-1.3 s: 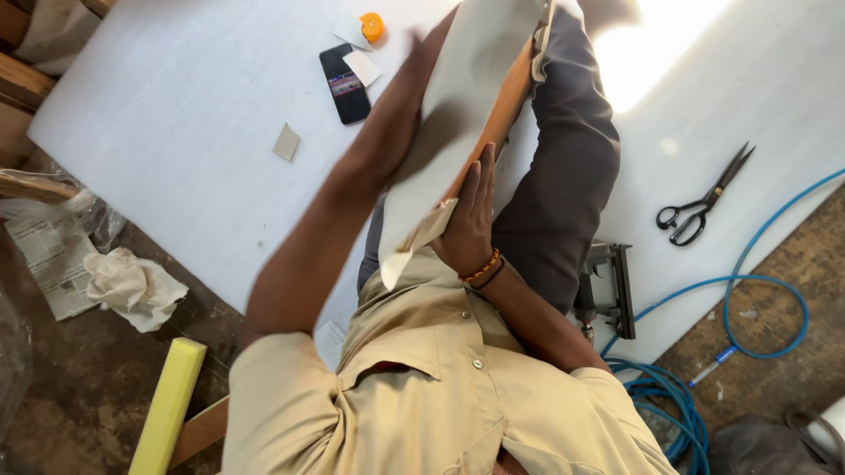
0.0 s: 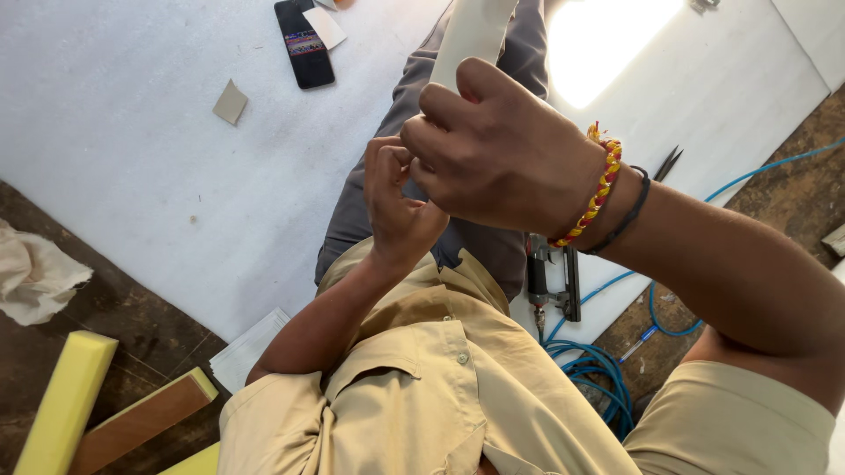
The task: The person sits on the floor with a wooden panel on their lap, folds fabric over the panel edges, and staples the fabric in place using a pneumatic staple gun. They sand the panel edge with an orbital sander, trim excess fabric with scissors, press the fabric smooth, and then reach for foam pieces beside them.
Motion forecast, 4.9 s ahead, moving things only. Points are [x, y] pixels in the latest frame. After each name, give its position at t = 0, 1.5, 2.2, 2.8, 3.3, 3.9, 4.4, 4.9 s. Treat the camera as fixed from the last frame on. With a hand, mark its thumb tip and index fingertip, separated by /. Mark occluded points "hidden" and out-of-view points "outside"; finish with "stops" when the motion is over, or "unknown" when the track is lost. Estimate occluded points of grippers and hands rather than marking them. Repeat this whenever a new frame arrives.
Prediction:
wooden panel covered in cream fabric: [473, 40] [453, 77] [462, 93] [453, 89] [453, 119] [445, 126] [433, 135] [430, 125]
left hand: [451, 173]/[425, 164] [447, 178]/[436, 177] [457, 179]/[443, 176] [434, 174]/[422, 163] [438, 186]/[435, 186] [430, 194]/[421, 208] [418, 217]/[388, 166] [404, 197]/[370, 143]
right hand: [448, 161]/[464, 162] [439, 142]/[486, 183] [472, 156]/[495, 194] [467, 142]/[505, 175] [467, 183]/[472, 212] [451, 186]/[463, 213] [434, 203]/[436, 222] [424, 204]/[429, 219]

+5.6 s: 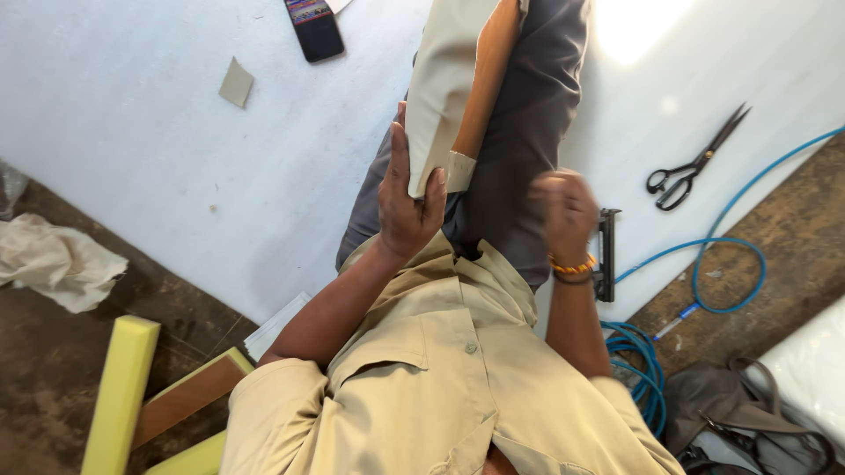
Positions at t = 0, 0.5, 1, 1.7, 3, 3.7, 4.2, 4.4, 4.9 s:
wooden panel covered in cream fabric: [459, 79] [458, 90] [453, 115] [452, 111] [565, 63] [585, 92] [528, 83] [496, 75] [514, 66]
grey pneumatic staple gun: [602, 251] [585, 243] [670, 219] [510, 214] [596, 258] [619, 203] stops
left hand: [434, 169]/[389, 121] [444, 168]/[395, 123] [445, 163]/[396, 118] [442, 163]/[392, 114] [524, 191]/[512, 107] [544, 220]/[554, 170] [466, 83]/[481, 58] [479, 36]/[490, 8] [510, 32]/outside
right hand: [553, 175]/[541, 181] [554, 240]/[581, 234] [638, 252]/[635, 249] [515, 259]/[513, 231] [563, 239]/[588, 242] outside outside outside outside

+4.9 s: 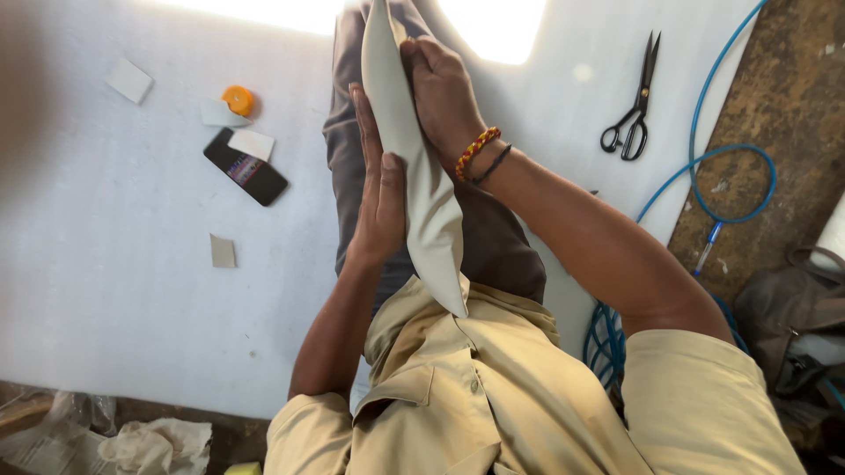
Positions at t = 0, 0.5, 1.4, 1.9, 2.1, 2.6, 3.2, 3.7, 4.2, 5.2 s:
wooden panel covered in cream fabric: [412, 156] [443, 193] [389, 180] [402, 177] [459, 190] [477, 174] [459, 159] [453, 154] [436, 173] [373, 184]
left hand: [386, 153]/[359, 99] [449, 113]/[405, 40] [305, 87]/[312, 26] [386, 71]/[354, 5] [466, 113]/[478, 63] [481, 88]/outside outside/[481, 29] outside/[471, 16] [374, 78]/[385, 59] [324, 118]/[315, 33]
right hand: [408, 43]/[394, 62] [432, 29]/[410, 38] [385, 63]/[384, 89] [398, 53]/[378, 80] [463, 65]/[441, 67] [504, 68]/[483, 61] [487, 72]/[467, 72] [480, 69]/[457, 76] [445, 62]/[423, 73] [383, 109]/[385, 117]

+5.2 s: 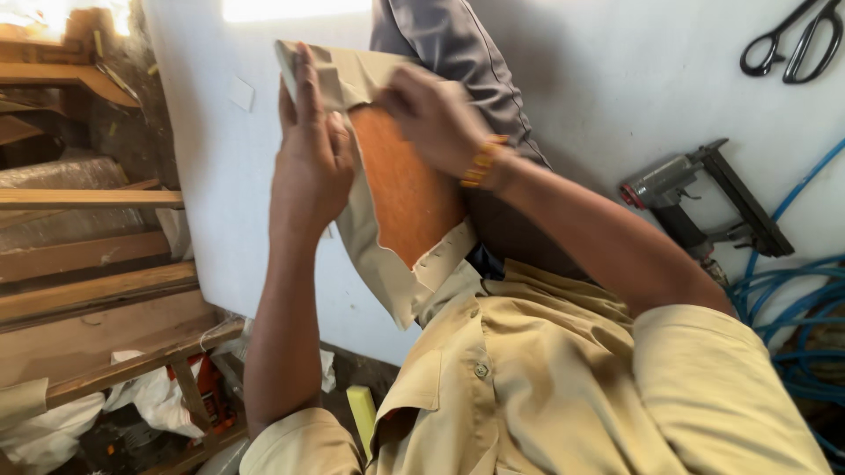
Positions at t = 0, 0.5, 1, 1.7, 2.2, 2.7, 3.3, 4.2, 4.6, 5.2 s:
wooden panel covered in cream fabric: [385, 178] [395, 173] [396, 173] [394, 177] [394, 171] [414, 168] [422, 201] [414, 197] [430, 190] [431, 210]
grey pneumatic staple gun: [697, 198] [696, 191] [675, 106] [396, 72] [555, 102] [661, 122] [631, 143] stops
left hand: [327, 123]/[292, 46] [322, 128]/[292, 67] [325, 127]/[291, 73] [332, 137]/[286, 75] [340, 131]/[292, 61] [368, 78]/[345, 21] [431, 160]/[435, 128] [445, 187]/[433, 173] [452, 150]/[440, 152] [460, 165]/[463, 163]
right hand: [385, 98]/[398, 102] [628, 213]/[681, 197] [660, 161]/[672, 163] [457, 109]/[466, 68] unknown

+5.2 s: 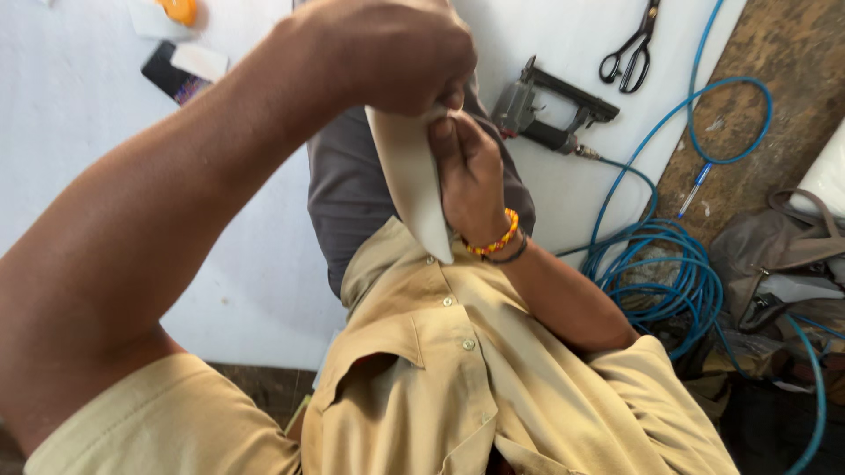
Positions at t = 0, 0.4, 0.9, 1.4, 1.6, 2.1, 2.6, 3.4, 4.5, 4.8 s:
wooden panel covered in cream fabric: [407, 139] [398, 95] [400, 127] [392, 123] [391, 122] [370, 122] [368, 117] [362, 127] [350, 100] [359, 104]
grey pneumatic staple gun: [551, 110] [551, 110] [551, 110] [551, 110] [551, 110] [551, 110] [551, 110] [553, 98] [462, 166] [519, 69]
left hand: [440, 92]/[439, 94] [348, 121]/[349, 65] [410, 208]/[368, 135] [359, 169]/[351, 116] [379, 193]/[341, 123] [316, 130]/[328, 90] [358, 148]/[301, 81] [360, 200]/[318, 119] [359, 201]/[306, 105] [369, 184]/[314, 87]
right hand: [438, 117]/[416, 133] [434, 120]/[433, 150] [441, 139]/[429, 163] [425, 131]/[414, 154] [427, 132]/[415, 151] [406, 136]/[404, 159] [392, 149]/[393, 171] [498, 121]/[521, 111] [475, 204]/[460, 161] [502, 122]/[514, 92]

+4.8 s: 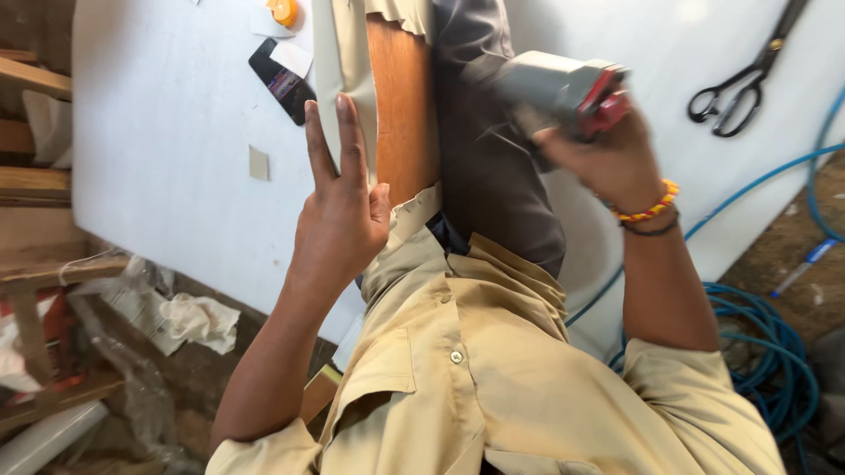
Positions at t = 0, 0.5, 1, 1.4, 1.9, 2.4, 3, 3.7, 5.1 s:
wooden panel covered in cream fabric: [380, 112] [395, 94] [448, 91] [446, 92] [419, 125] [387, 108] [365, 93] [361, 115] [364, 126]
grey pneumatic staple gun: [554, 95] [612, 142] [616, 156] [616, 156] [616, 156] [616, 156] [616, 156] [616, 156] [611, 109]
left hand: [383, 186]/[335, 92] [357, 151]/[355, 67] [434, 130]/[410, 57] [402, 56]/[407, 16] [416, 118]/[388, 31] [344, 35]/outside [347, 72]/[373, 38] [299, 49]/outside [318, 110]/[302, 15]
right hand: [540, 147]/[561, 117] [564, 124]/[574, 112] outside/[468, 5] outside/[451, 25] [420, 36]/[428, 28] [403, 10]/[395, 29] [373, 10]/[373, 43] [363, 13]/[363, 42] [596, 150]/[615, 143]

